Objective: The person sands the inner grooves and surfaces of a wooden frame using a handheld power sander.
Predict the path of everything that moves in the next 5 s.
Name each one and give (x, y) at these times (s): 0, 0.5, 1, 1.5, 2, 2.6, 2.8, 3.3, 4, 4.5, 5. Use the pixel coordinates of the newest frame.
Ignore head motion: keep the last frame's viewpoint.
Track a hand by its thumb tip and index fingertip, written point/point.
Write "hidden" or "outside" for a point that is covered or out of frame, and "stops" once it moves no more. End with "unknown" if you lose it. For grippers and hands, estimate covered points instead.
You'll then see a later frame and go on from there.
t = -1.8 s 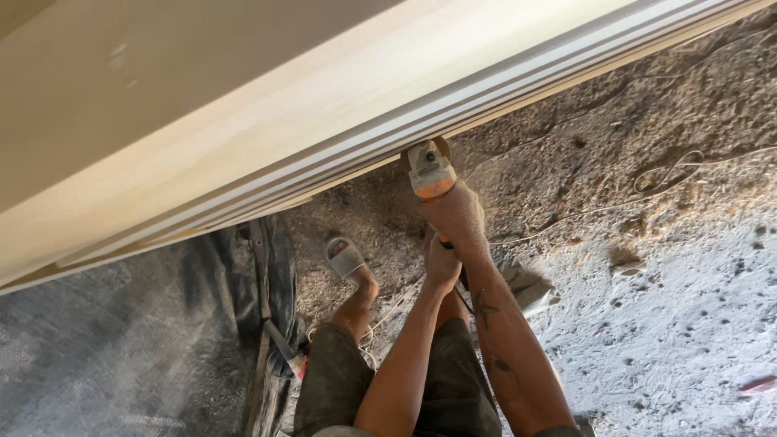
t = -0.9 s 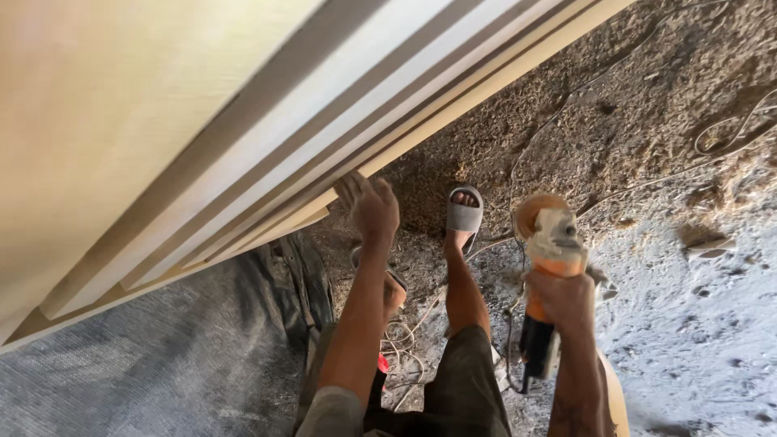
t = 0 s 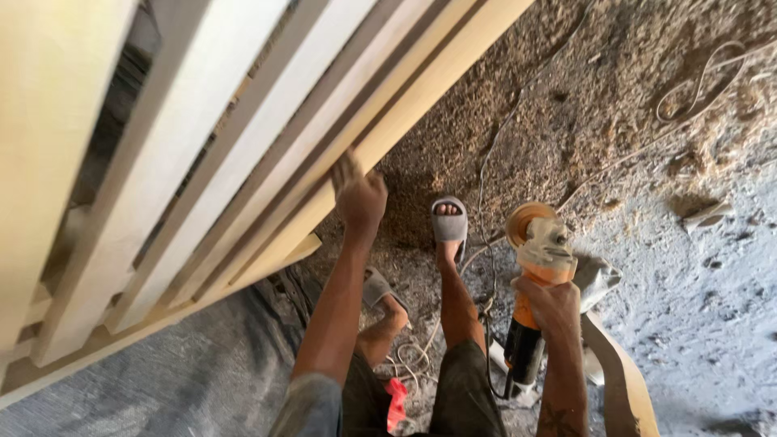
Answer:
orange angle grinder with sanding disc: (538, 285) (531, 285) (537, 277) (533, 269) (531, 257) (488, 268) (490, 271) (539, 257) (326, 342) (239, 379) (218, 378)
left hand: (369, 165)/(342, 145) (330, 187)/(293, 170) (382, 93)/(344, 67) (272, 239)/(245, 229) (216, 263)/(154, 273) (221, 293)/(168, 299) (198, 324)/(154, 331) (152, 330)/(139, 355) (328, 372)/(335, 364) (269, 420)/(269, 396) (246, 421)/(248, 403)
right hand: (520, 282)/(527, 278) (512, 276)/(519, 272) (523, 273)/(528, 271) (514, 268)/(525, 261) (501, 261)/(507, 250) (478, 293)/(464, 287) (481, 294)/(465, 286) (513, 266)/(514, 255) (318, 353)/(321, 337) (229, 392)/(230, 370) (210, 384)/(216, 371)

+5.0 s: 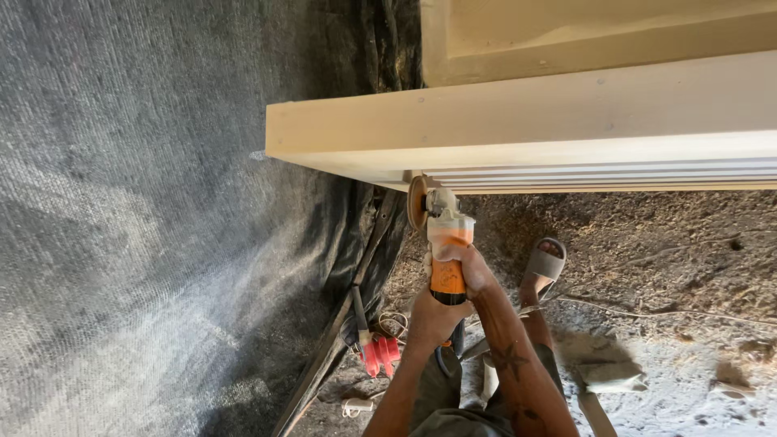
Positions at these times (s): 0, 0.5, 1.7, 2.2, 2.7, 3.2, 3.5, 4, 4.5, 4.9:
orange angle grinder with sanding disc: (447, 255) (445, 250) (439, 244) (438, 246) (438, 243) (436, 242) (438, 243) (441, 242) (485, 292) (531, 332)
left hand: (471, 308)/(458, 294) (468, 303)/(455, 292) (465, 301)/(449, 290) (465, 301)/(450, 290) (465, 298)/(450, 289) (462, 299)/(445, 287) (462, 301)/(447, 285) (464, 297)/(448, 282) (461, 287)/(439, 289) (428, 163)/(358, 159)
right hand: (440, 254)/(431, 246) (437, 250)/(427, 242) (431, 240)/(421, 233) (428, 240)/(420, 234) (428, 239)/(420, 235) (428, 238)/(418, 233) (428, 237)/(419, 231) (430, 235)/(422, 228) (483, 285)/(464, 271) (528, 321)/(511, 312)

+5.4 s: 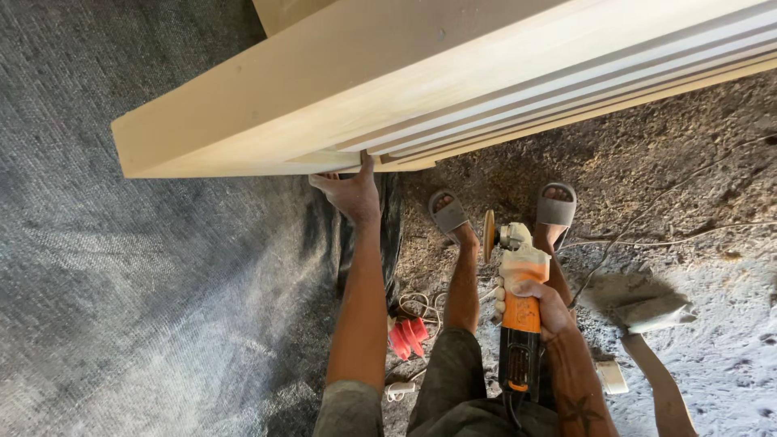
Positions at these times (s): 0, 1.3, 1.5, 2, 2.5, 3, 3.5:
orange angle grinder with sanding disc: (522, 299) (409, 235) (407, 235) (403, 232) (403, 231) (405, 230) (437, 247)
left hand: (368, 149)/(312, 157) (433, 287)/(429, 285) (430, 287)/(425, 286) (423, 283)/(421, 282) (423, 282)/(421, 283) (425, 279)/(423, 282) (420, 265)/(422, 290)
right hand: (516, 288)/(499, 278) (399, 220)/(394, 220) (398, 218)/(393, 218) (395, 212)/(390, 215) (395, 209)/(389, 213) (395, 205)/(390, 213) (432, 230)/(422, 228)

